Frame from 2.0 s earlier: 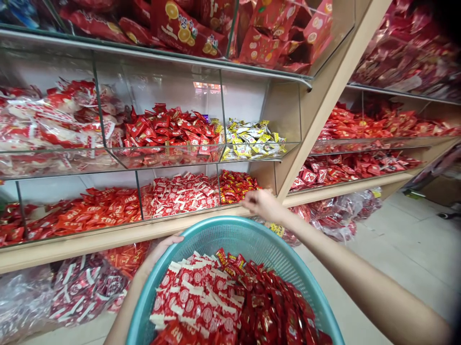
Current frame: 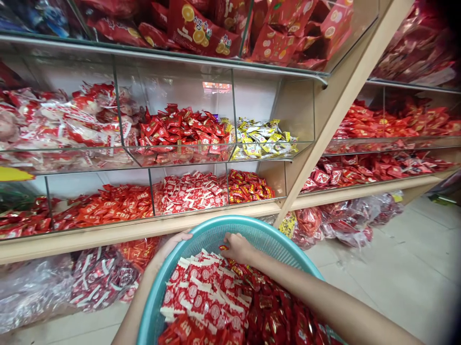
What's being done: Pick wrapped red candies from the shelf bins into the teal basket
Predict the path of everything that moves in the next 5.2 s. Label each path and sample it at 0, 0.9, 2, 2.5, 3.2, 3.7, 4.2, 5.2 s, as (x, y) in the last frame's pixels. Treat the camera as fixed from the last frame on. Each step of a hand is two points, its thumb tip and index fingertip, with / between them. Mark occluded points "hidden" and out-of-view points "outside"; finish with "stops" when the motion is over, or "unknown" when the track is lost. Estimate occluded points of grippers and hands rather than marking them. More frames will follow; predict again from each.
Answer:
red and gold wrapped candy: hidden (238, 193) (234, 247) (231, 247) hidden hidden hidden hidden
red and gold wrapped candy: hidden hidden hidden hidden hidden (254, 185) (248, 246) hidden
left hand: (191, 228)/(202, 231) (191, 229)/(200, 229) (188, 232)/(197, 238) (162, 271)/(167, 251) (164, 283)/(160, 259) stops
right hand: (222, 254)/(224, 244) (238, 198)/(238, 192) (237, 252)/(237, 248) (234, 252)/(236, 247) (251, 183)/(257, 183) (255, 186)/(259, 186) (253, 253)/(253, 250) (244, 194)/(248, 191)

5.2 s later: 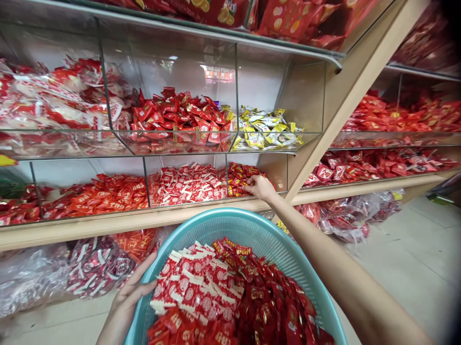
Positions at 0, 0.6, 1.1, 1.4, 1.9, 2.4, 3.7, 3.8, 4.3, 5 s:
red and gold wrapped candy: (246, 185) (251, 197) (235, 250) hidden hidden hidden hidden hidden hidden hidden
red and gold wrapped candy: hidden hidden hidden hidden hidden hidden hidden hidden (235, 177) (243, 244)
right hand: (243, 187)/(247, 185) (250, 205)/(252, 200) (235, 258)/(236, 243) (243, 189)/(243, 189) (238, 190)/(232, 181) (245, 173)/(247, 171) (225, 189)/(234, 189) (224, 190)/(233, 188) (233, 176)/(239, 184) (246, 247)/(248, 245)

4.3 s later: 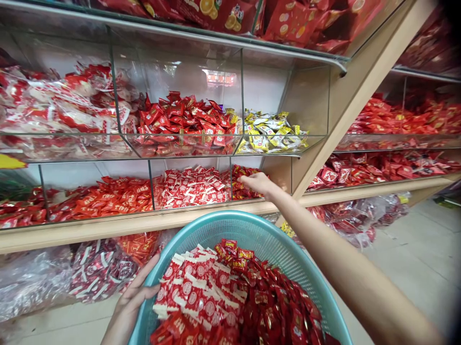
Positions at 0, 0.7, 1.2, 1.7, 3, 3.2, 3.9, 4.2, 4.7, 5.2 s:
teal plastic basket: (238, 289) (237, 287) (236, 283) (236, 280) (238, 286) stops
red and gold wrapped candy: (240, 179) (248, 248) hidden hidden hidden hidden hidden hidden hidden hidden
red and gold wrapped candy: hidden hidden hidden (257, 190) (218, 241) hidden hidden hidden hidden hidden
red and gold wrapped candy: hidden hidden hidden hidden hidden hidden hidden (252, 180) (222, 235) hidden
right hand: (238, 178)/(244, 186) (251, 251)/(253, 248) (254, 189)/(259, 192) (252, 193)/(262, 186) (219, 243)/(222, 238) (224, 217)/(229, 219) (241, 194)/(241, 192) (251, 181)/(249, 185) (223, 233)/(225, 238) (218, 229)/(222, 235)

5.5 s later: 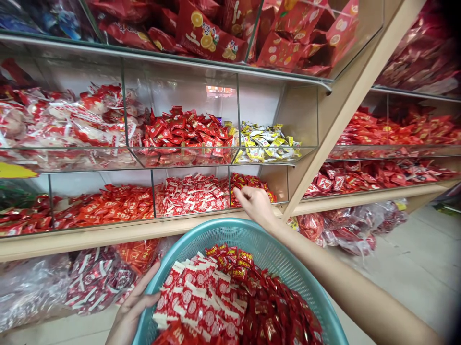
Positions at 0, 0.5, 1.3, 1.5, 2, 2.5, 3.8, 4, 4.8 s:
red and gold wrapped candy: hidden hidden (252, 198) (229, 248) hidden hidden hidden hidden hidden
red and gold wrapped candy: hidden hidden hidden hidden hidden hidden (253, 221) (250, 251) hidden
right hand: (236, 192)/(241, 203) (237, 195)/(228, 189) (249, 204)/(251, 198) (232, 254)/(231, 248) (218, 254)/(216, 253) (216, 258)/(211, 250) (254, 226)/(259, 225) (255, 255)/(252, 249) (248, 196)/(252, 197)

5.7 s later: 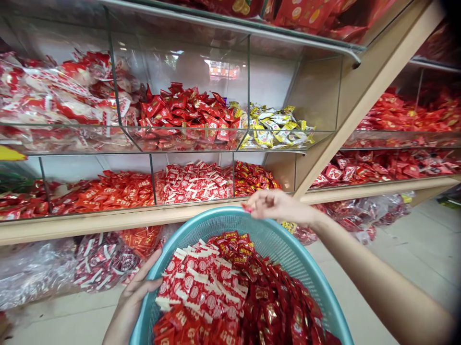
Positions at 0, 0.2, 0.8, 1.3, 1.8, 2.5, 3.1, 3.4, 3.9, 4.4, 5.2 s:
teal plastic basket: (239, 285) (239, 286) (237, 282) (234, 272) (237, 281) (239, 294) (238, 279) (236, 276) (239, 288) (239, 294) (238, 284)
red and gold wrapped candy: (247, 207) (231, 231) hidden hidden hidden hidden hidden hidden hidden hidden hidden
red and gold wrapped candy: hidden hidden hidden hidden (246, 170) (237, 253) hidden hidden hidden hidden hidden
red and gold wrapped candy: hidden hidden hidden hidden hidden hidden hidden hidden (243, 175) (248, 228) hidden
right hand: (251, 214)/(246, 208) (236, 238)/(232, 231) (242, 203)/(248, 210) (242, 177)/(246, 174) (244, 172)/(247, 170) (236, 258)/(240, 252) (247, 183)/(240, 178) (244, 185)/(238, 181) (247, 184)/(243, 179) (254, 233)/(252, 227) (246, 192)/(250, 198)

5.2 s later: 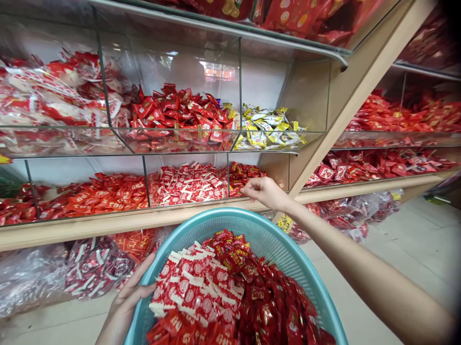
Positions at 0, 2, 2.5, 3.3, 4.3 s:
red and gold wrapped candy: hidden hidden hidden (259, 180) (241, 245)

